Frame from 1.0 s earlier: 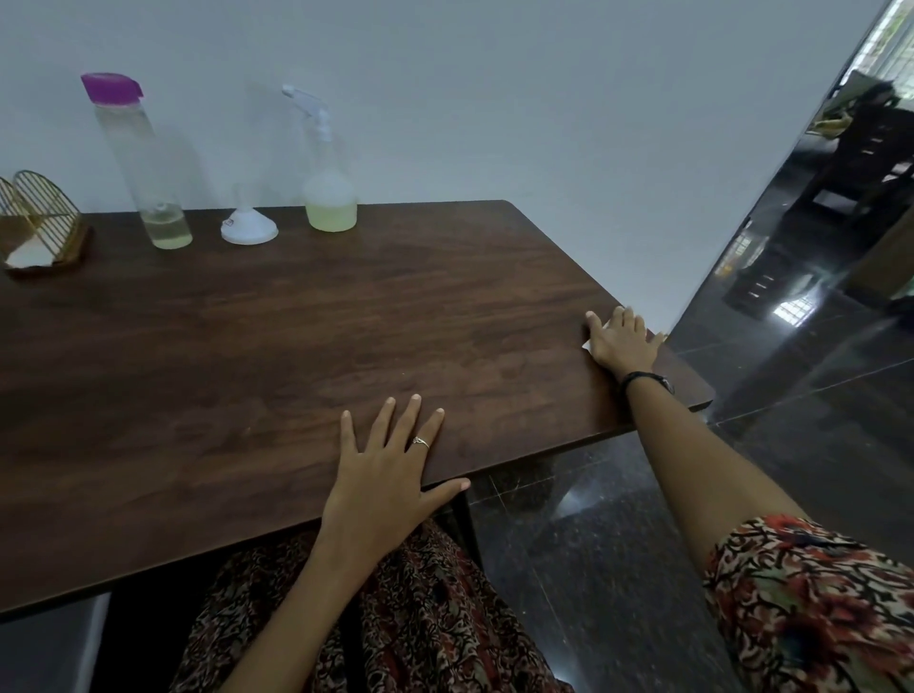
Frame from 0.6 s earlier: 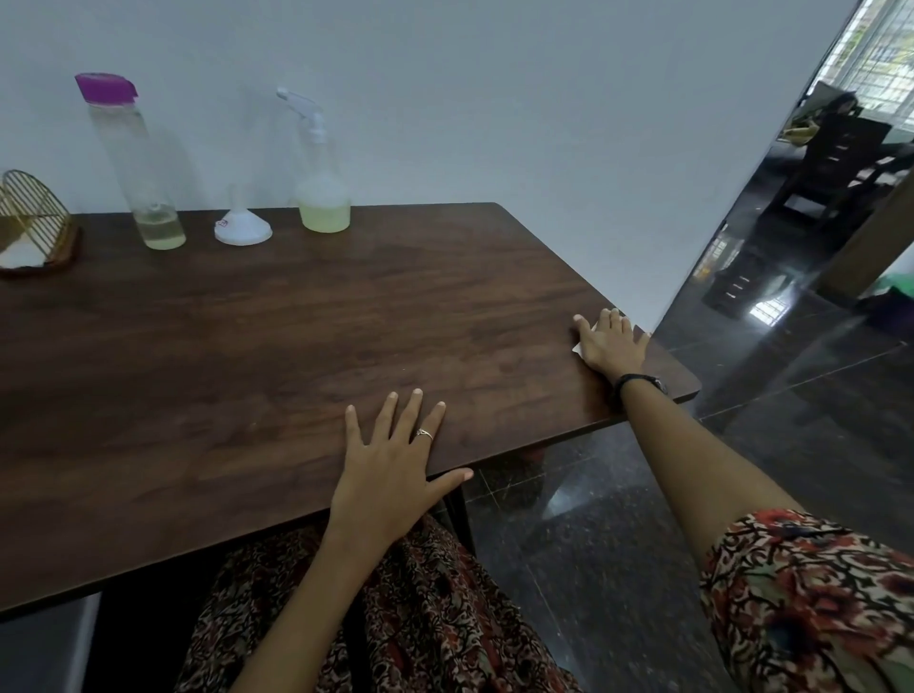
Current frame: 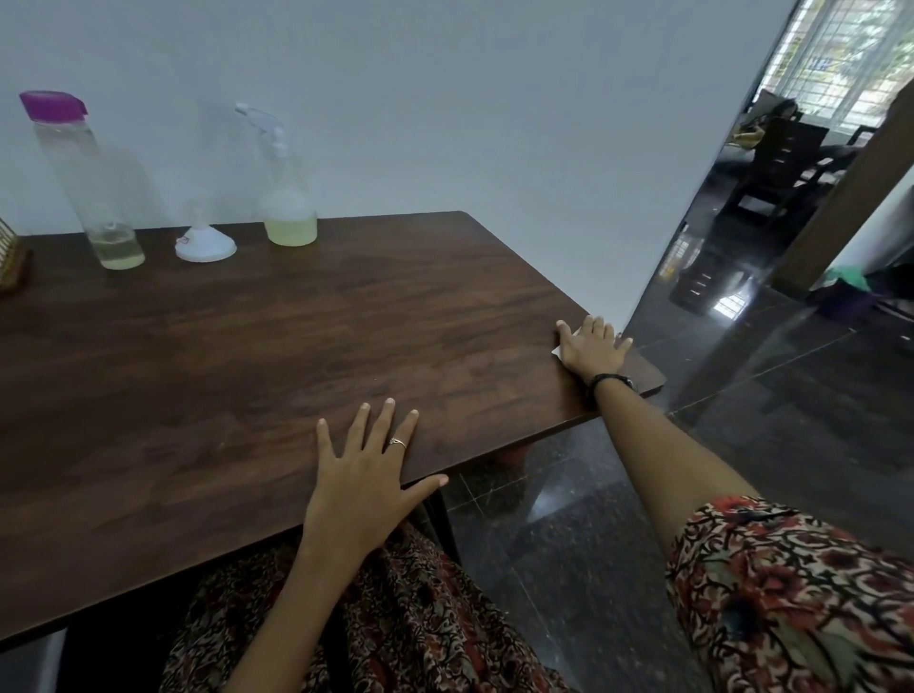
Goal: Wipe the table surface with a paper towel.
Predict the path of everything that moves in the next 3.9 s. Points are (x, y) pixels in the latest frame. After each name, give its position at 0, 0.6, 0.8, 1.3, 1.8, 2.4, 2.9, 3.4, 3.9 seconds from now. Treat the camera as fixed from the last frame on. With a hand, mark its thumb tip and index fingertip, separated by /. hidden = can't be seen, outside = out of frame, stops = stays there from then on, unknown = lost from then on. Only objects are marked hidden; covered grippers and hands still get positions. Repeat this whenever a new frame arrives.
white paper towel: (586, 342) (603, 355) (607, 359) (620, 370) (586, 370) (333, 388) (517, 368) (483, 408) (171, 447)
left hand: (441, 464)/(400, 444) (443, 464)/(400, 445) (445, 464)/(402, 434) (448, 477)/(414, 403) (444, 473)/(407, 423) (377, 492)/(334, 461) (353, 506)/(318, 460) (326, 515)/(303, 466) (173, 573)/(181, 533)
right hand: (561, 322)/(593, 319) (577, 332)/(613, 331) (583, 337)/(621, 335) (589, 346)/(643, 351) (548, 345)/(607, 348) (294, 385)/(325, 346) (500, 371)/(491, 354) (443, 403)/(481, 366) (109, 454)/(156, 395)

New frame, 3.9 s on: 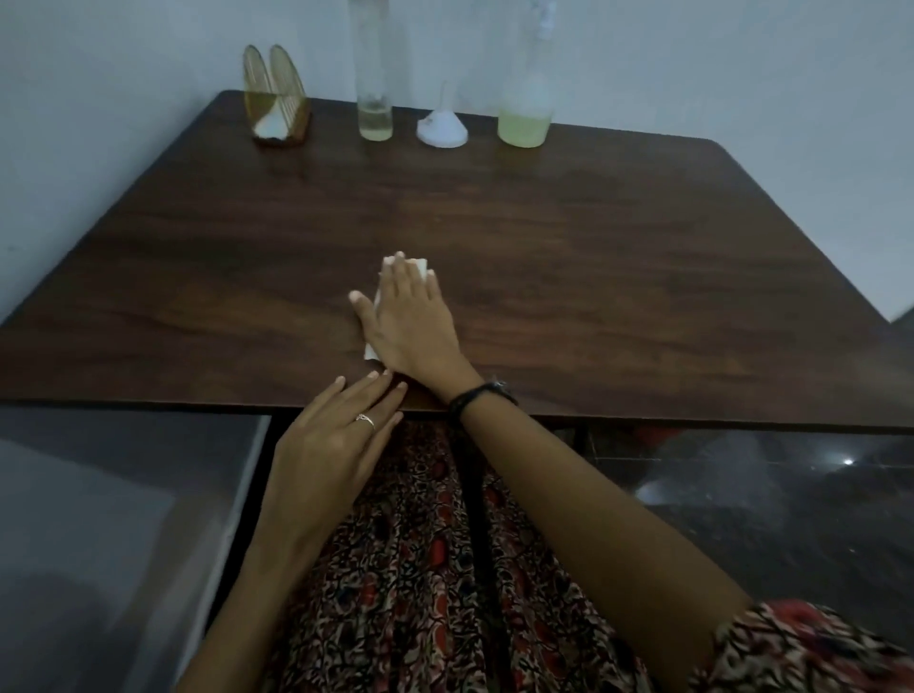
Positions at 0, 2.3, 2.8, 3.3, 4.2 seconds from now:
white paper towel: (396, 307) (53, 379) (249, 382) (417, 384) (462, 381)
left hand: (394, 410)/(400, 380) (165, 408)/(122, 347) unknown
right hand: (357, 296)/(393, 258) (96, 373)/(74, 341) unknown

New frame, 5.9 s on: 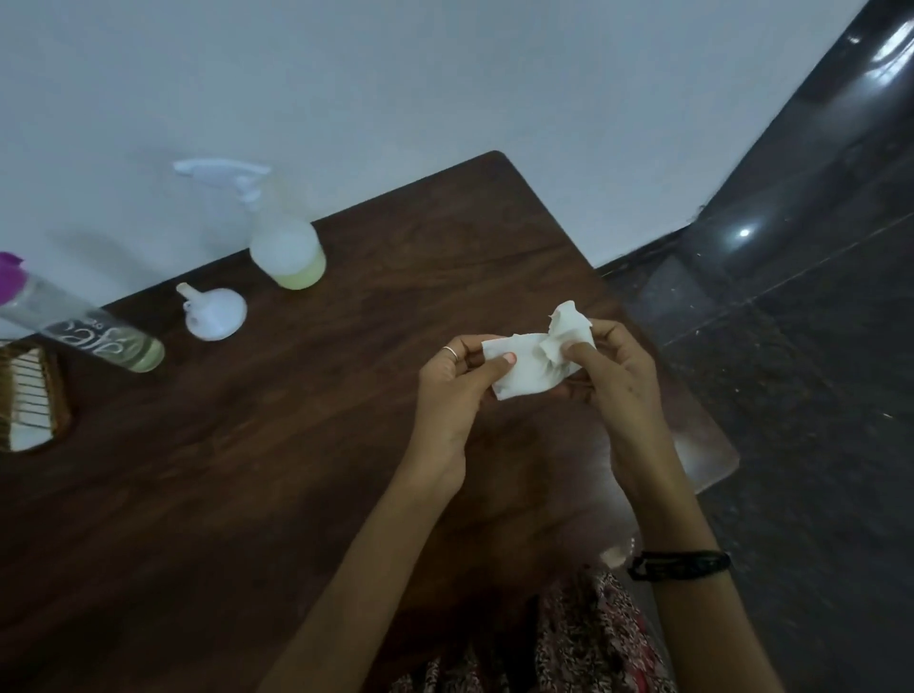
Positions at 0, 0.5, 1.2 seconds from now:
white paper towel: (537, 359) (751, 311) (723, 252)
left hand: (512, 358)/(510, 342) (720, 317)/(723, 306) (702, 249)/(703, 244)
right hand: (564, 341)/(561, 326) (771, 290)/(795, 271) (731, 245)/(740, 236)

